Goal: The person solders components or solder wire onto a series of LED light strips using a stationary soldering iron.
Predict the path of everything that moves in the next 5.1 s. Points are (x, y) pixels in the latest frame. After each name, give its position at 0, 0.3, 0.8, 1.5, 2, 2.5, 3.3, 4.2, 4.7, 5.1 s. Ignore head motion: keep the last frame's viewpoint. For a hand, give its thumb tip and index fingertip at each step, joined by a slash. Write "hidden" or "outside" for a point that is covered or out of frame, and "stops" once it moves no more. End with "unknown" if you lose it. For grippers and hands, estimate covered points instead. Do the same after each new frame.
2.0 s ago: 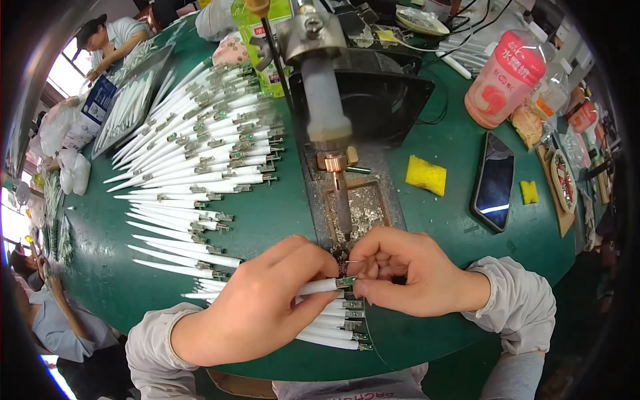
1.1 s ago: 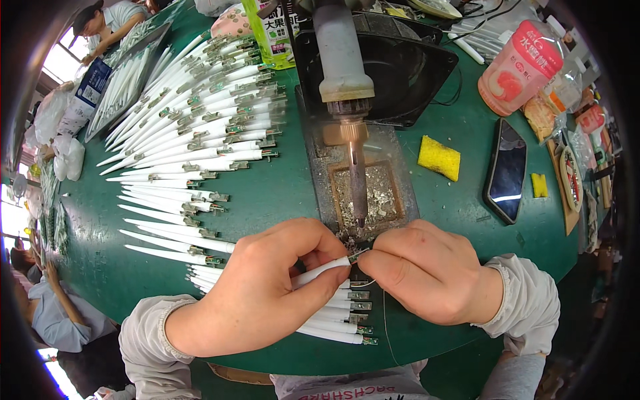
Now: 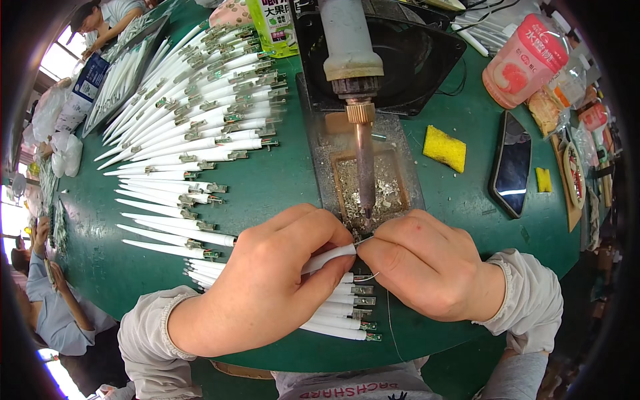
thin solder wire: (388, 303) (387, 302) (388, 300) (395, 301) (403, 299) (409, 281) (407, 280) (404, 283) (400, 286) (398, 283)
white LED stick with circuit board: (315, 263) (327, 253) (327, 255) (316, 264) (306, 261) (303, 253) (299, 254) (303, 260) (307, 264) (306, 256)
left hand: (334, 265)/(340, 243) (331, 263)/(342, 240) (334, 265)/(343, 243) (333, 269)/(336, 252) (332, 262)/(330, 252) (336, 250)/(334, 239) (328, 249)/(329, 239) (338, 256)/(336, 247) (339, 261)/(337, 252) (335, 257)/(334, 242)
right hand: (381, 267)/(375, 247) (383, 268)/(373, 245) (384, 265)/(371, 243) (387, 263)/(386, 249) (412, 300)/(409, 279) (406, 231)/(414, 223) (404, 232)/(412, 222) (389, 255)/(399, 221) (382, 252)/(385, 235) (389, 250)/(393, 218)

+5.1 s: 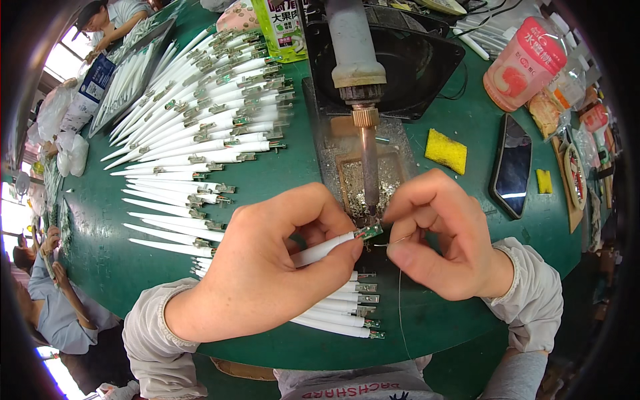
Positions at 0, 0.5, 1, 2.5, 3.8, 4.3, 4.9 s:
thin solder wire: (400, 280) (396, 275) (404, 275) (405, 276) (386, 299) (386, 294) (388, 287)
white LED stick with circuit board: (312, 254) (310, 247) (306, 249) (291, 273) hidden hidden hidden
white LED stick with circuit board: hidden hidden hidden hidden (314, 273) (317, 274) (310, 251)
left hand: (340, 255)/(339, 241) (338, 243)/(338, 228) (336, 245)/(331, 235) (208, 176)/(205, 178) (341, 284)/(340, 267) (346, 279)/(346, 266) (340, 246)/(340, 240)
right hand: (391, 248)/(395, 218) (403, 225)/(411, 208) (402, 218)/(411, 209) (399, 213)/(407, 211) (383, 273)/(381, 252) (381, 271)/(380, 249) (394, 237)/(398, 224)

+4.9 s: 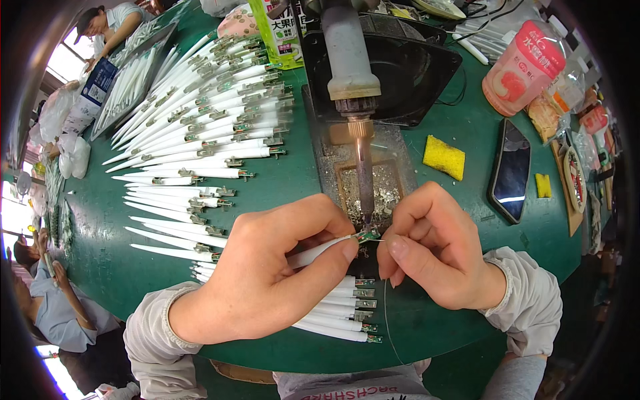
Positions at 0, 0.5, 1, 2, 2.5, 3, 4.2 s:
thin solder wire: (385, 292) (385, 287) (383, 285) (399, 286) (401, 285) (403, 285) (376, 304)
white LED stick with circuit board: (309, 256) (311, 252) (306, 250) (300, 258) (331, 289) (312, 256) hidden
white LED stick with circuit board: (198, 173) (198, 173) (198, 173) (198, 173) (198, 173) (198, 173) (317, 275)
left hand: (338, 252)/(338, 245) (342, 247)/(343, 237) (336, 244)/(337, 240) (331, 253)/(328, 246) (343, 293)/(347, 279) (285, 251)/(295, 232) (342, 284)/(345, 265)
right hand: (392, 243)/(395, 230) (394, 232)/(402, 221) (390, 233)/(399, 222) (395, 229)/(403, 218) (393, 229)/(400, 221) (396, 230)/(404, 222) (375, 274)/(375, 257)

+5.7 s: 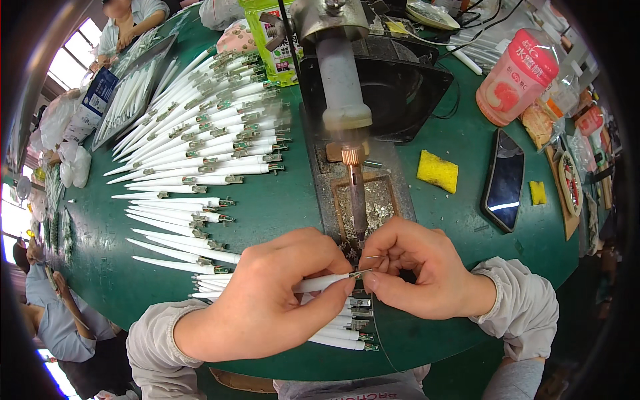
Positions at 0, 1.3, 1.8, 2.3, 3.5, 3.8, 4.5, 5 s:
thin solder wire: (373, 310) (376, 300) (388, 300) (380, 309) (381, 298) (380, 294) (396, 295) (401, 294)
white LED stick with circuit board: (314, 284) (307, 266) (313, 272) (325, 288) (310, 265) (311, 261) (305, 274) (323, 290)
left hand: (338, 289)/(340, 277) (333, 262)/(337, 251) (332, 270)/(333, 261) (344, 291)/(343, 278) (334, 265)/(334, 253) (338, 259)/(338, 248) (327, 273)/(326, 260) (339, 295)/(347, 277)
right hand: (366, 281)/(365, 262) (384, 251)/(388, 241) (379, 263)/(391, 247) (377, 280)/(368, 272) (379, 258)/(383, 247) (379, 249)/(383, 237) (390, 240)/(396, 231) (390, 240)/(395, 231)

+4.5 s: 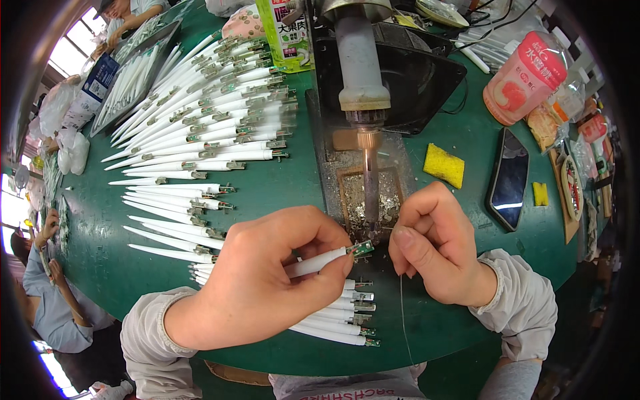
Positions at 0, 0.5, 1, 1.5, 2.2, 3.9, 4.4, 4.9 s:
thin solder wire: (401, 290) (406, 288) (404, 288) (402, 291) (380, 302) (386, 289) (393, 287) (390, 311)
white LED stick with circuit board: (308, 265) (326, 282) (294, 261) (294, 261) hidden hidden hidden hidden
white LED stick with circuit board: (187, 166) (187, 166) (187, 166) (250, 184) (317, 280) (339, 242) (345, 246) (330, 275)
left hand: (331, 265)/(330, 251) (343, 288)/(351, 269) (262, 208)/(261, 192) (267, 195)/(274, 182) (340, 287)/(343, 272) (355, 241)/(345, 244) (347, 247)/(345, 250) (352, 286)/(356, 276)
right hand: (397, 232)/(403, 223) (396, 232)/(402, 223) (396, 233)/(402, 227) (394, 236)/(402, 228) (373, 281)/(375, 257) (394, 238)/(394, 231) (389, 250)/(398, 240) (387, 285)/(385, 271)

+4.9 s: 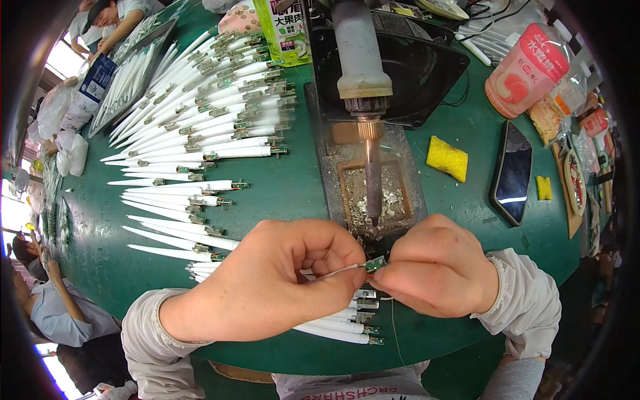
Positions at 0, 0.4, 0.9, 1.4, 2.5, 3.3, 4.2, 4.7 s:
thin solder wire: (393, 310) (394, 321) (395, 306) (392, 311) (399, 290) (400, 287) (405, 285) (405, 286)
white LED stick with circuit board: (330, 274) (327, 289) (327, 279) (320, 266) (351, 240) (361, 255) (321, 289) (304, 250)
left hand: (353, 284)/(358, 274) (354, 299)/(358, 282) (352, 288)/(351, 273) (347, 270)/(343, 257) (357, 242)/(345, 240) (357, 251)/(352, 256) (352, 297)/(351, 283) (280, 195)/(286, 176)
right hand: (390, 282)/(387, 269) (392, 298)/(386, 287) (376, 272)/(381, 261) (396, 275)/(407, 253) (391, 243)/(398, 227) (397, 238)/(406, 227) (396, 230)/(404, 222) (399, 231)/(405, 224)

